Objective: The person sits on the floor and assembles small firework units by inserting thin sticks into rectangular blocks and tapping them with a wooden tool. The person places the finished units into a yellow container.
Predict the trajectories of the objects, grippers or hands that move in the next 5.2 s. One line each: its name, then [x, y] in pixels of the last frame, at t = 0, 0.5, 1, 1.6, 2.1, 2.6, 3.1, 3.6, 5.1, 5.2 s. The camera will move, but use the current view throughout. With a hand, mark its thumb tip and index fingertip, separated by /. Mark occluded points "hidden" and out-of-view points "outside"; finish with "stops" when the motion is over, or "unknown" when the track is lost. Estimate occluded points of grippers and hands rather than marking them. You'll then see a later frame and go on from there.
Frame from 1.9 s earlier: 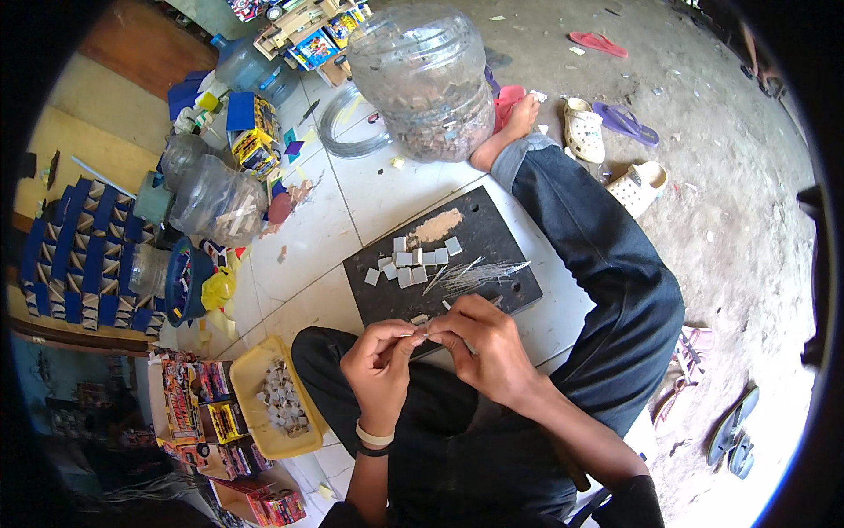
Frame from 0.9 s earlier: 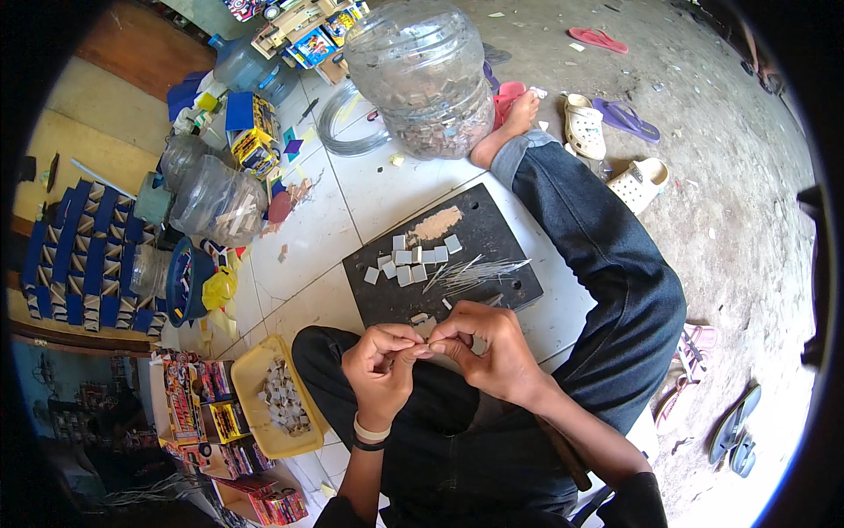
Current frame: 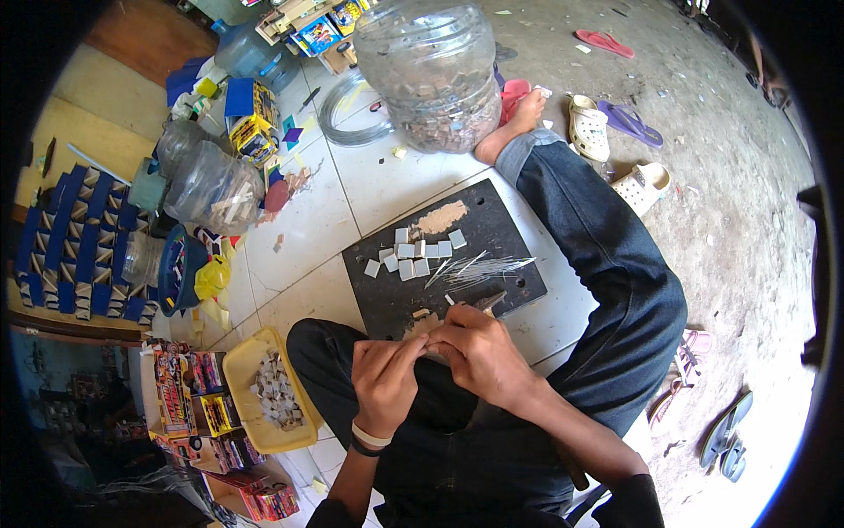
wooden-handled hammer: [570, 465] [570, 465] [570, 465] [570, 465] [570, 465] [570, 465] [570, 465] [473, 334] [511, 357] [513, 357]
small grey rectangular block: [421, 313] [421, 313] [417, 310] [418, 311] [419, 311] [421, 311] [423, 312] [424, 310] [337, 343] [313, 352]
left hand: [411, 347]/[420, 337] [407, 352]/[421, 342] [388, 311]/[387, 305] [407, 307]/[398, 291] [406, 305]/[396, 294] [411, 307]/[403, 300] [415, 306]/[412, 302] [419, 307]/[416, 302] [332, 342]/[327, 334] [304, 350]/[297, 341]
right hand: [449, 350]/[438, 341] [445, 346]/[438, 340] [427, 318]/[422, 302] [429, 316]/[430, 310] [432, 317]/[428, 307] [432, 317]/[429, 308] [480, 325]/[486, 297] [517, 393]/[507, 340] [538, 397]/[528, 354] [539, 398]/[531, 357]

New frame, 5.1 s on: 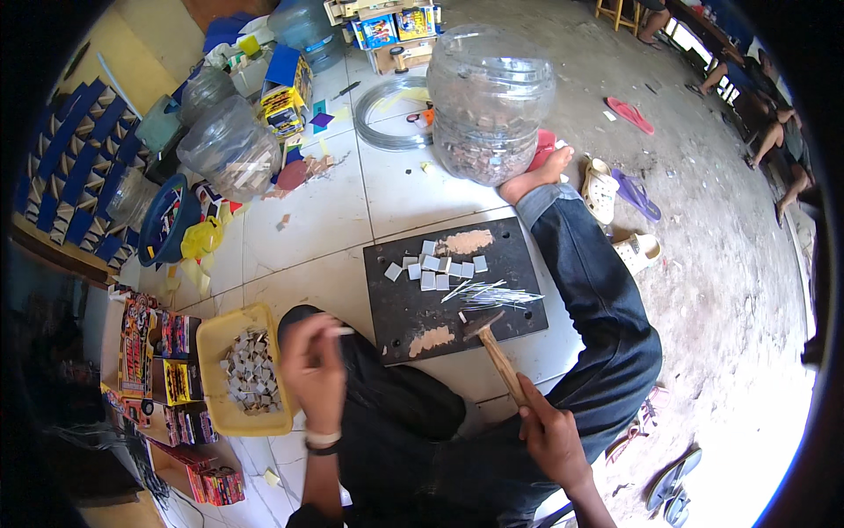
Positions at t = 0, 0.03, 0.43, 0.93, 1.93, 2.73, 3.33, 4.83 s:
wooden-handled hammer: [508, 374] [509, 374] [519, 394] stops
small grey rectangular block: [343, 331] [314, 335] hidden hidden hidden hidden hidden hidden
small grey rectangular block: hidden hidden hidden [420, 295] [433, 315] [439, 314] [435, 315] [446, 322]
thin silver stick: hidden hidden hidden hidden [490, 296] [453, 318] [422, 308] [430, 308]
left hand: [337, 329]/[334, 321] [304, 332]/[300, 321] [389, 298]/[379, 284] [423, 305]/[418, 288] [434, 323]/[428, 304] [448, 330]/[447, 320] [415, 304]/[413, 294] [422, 311]/[420, 300]
right hand: [522, 415]/[520, 375] [522, 416]/[521, 378] [524, 317]/[521, 298] [501, 295]/[500, 287] [498, 284]/[501, 264] [458, 321]/[464, 291] [483, 307]/[477, 296] [462, 337]/[457, 310]

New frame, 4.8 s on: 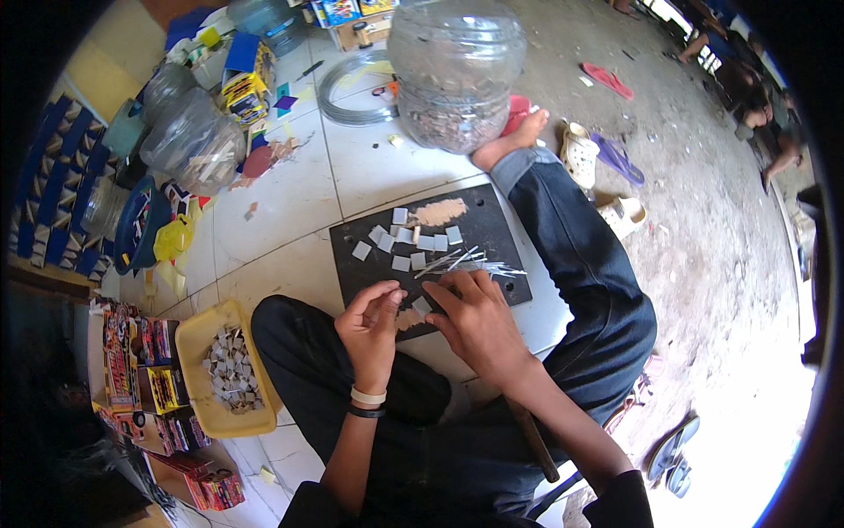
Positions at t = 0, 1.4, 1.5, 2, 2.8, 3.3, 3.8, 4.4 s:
wooden-handled hammer: [530, 433] [530, 433] [530, 433] [466, 352] [483, 352] [533, 393] stops
small grey rectangular block: [401, 263] [401, 263] [401, 263] [401, 263] [401, 263] [401, 263] [404, 268] [413, 295]
left hand: [397, 295]/[394, 284] [414, 306]/[417, 298] [416, 306]/[418, 298] [415, 307]/[420, 295] [397, 300]/[400, 289] [204, 369]/[193, 357] [397, 279]/[401, 255] [413, 306]/[410, 284]
right hand: [442, 320]/[433, 291] [470, 315]/[480, 291] [496, 357]/[510, 335] [496, 398]/[491, 349] [517, 387]/[516, 349] [524, 321]/[518, 298] [465, 273]/[466, 266] [464, 270]/[459, 263]

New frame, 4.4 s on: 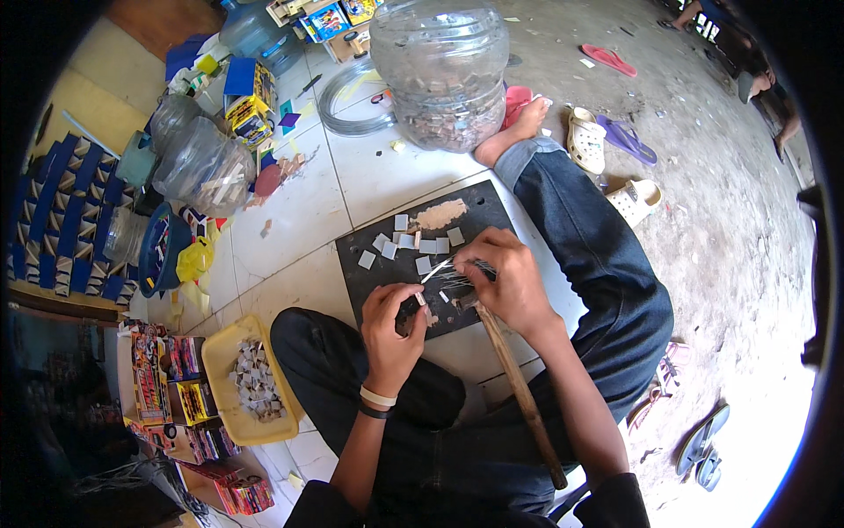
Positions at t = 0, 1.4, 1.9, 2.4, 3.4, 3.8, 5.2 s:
wooden-handled hammer: [518, 385] [518, 385] [518, 385] [518, 385] [518, 385] [518, 385] [450, 325]
thin silver stick: [451, 265] [428, 293] [411, 300] [400, 298] [414, 290] hidden hidden
left hand: [423, 310]/[417, 289] [419, 297]/[414, 288] [405, 298]/[399, 296] [387, 296]/[383, 289] [404, 285]/[399, 280] [407, 290]/[404, 289] [417, 295]/[416, 294]
right hand: [469, 270]/[463, 264] [429, 306]/[425, 304] [429, 305]/[424, 288] [434, 305]/[429, 295] [435, 302]/[430, 289] [435, 301]/[431, 291] [512, 373]/[470, 311]

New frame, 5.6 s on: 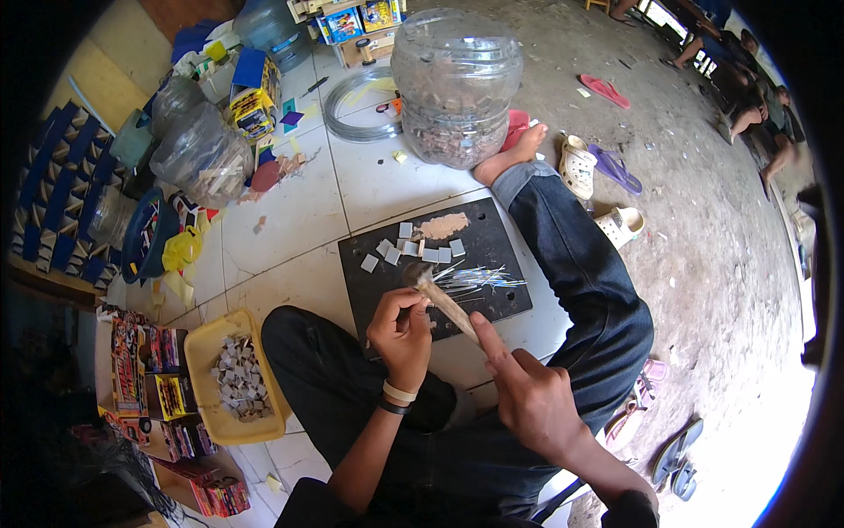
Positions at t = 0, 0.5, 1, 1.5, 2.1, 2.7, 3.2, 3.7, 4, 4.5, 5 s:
wooden-handled hammer: [467, 325] [476, 326] [473, 359] [499, 386] [499, 386] [499, 386] [499, 386] hidden hidden hidden hidden
small grey rectangular block: [369, 263] [369, 263] [369, 263] [379, 261] [406, 303] [402, 303] [409, 319] [408, 300] stops
thin silver stick: hidden hidden hidden hidden [470, 265] [449, 297] [419, 311] [376, 300] [372, 300] [400, 293] hidden
left hand: [420, 301]/[420, 299] [427, 302]/[428, 300] [221, 361]/[213, 351] [382, 269]/[375, 247] [398, 311]/[397, 301] [417, 315]/[405, 286] [417, 320]/[414, 303] [373, 303]/[369, 294] [358, 303]/[367, 290] [397, 291]/[395, 286] [397, 289]/[395, 286]
right hand: [493, 372]/[476, 317] [512, 373]/[489, 321] [495, 375]/[484, 343] [481, 293]/[479, 279] [479, 277]/[477, 268] [463, 284]/[458, 279] [425, 317]/[420, 308] [417, 306]/[414, 294] stops

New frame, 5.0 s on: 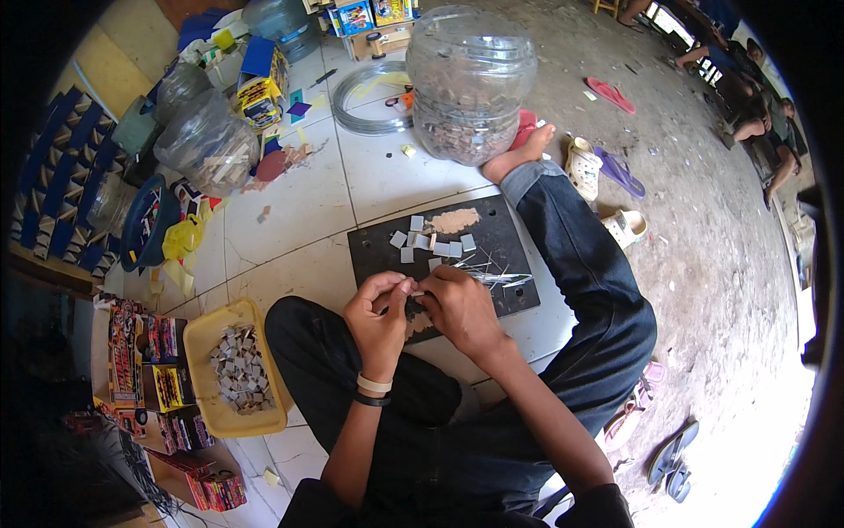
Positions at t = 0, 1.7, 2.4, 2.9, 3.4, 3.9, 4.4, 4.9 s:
wooden-handled hammer: hidden hidden [496, 325] [468, 332] [474, 328] [499, 322] stops
left hand: [406, 282]/[403, 279] [409, 295]/[409, 290] [411, 295]/[414, 282] [408, 300]/[414, 282] [410, 298]/[412, 282] [421, 301]/[427, 283] [246, 340]/[234, 326] [437, 254]/[427, 230]
right hand: [424, 299]/[426, 292] [424, 303]/[424, 294] [516, 391]/[512, 348] [521, 391]/[488, 339] [519, 387]/[492, 337] [527, 384]/[517, 342] [532, 347]/[524, 324] [501, 278]/[497, 264]

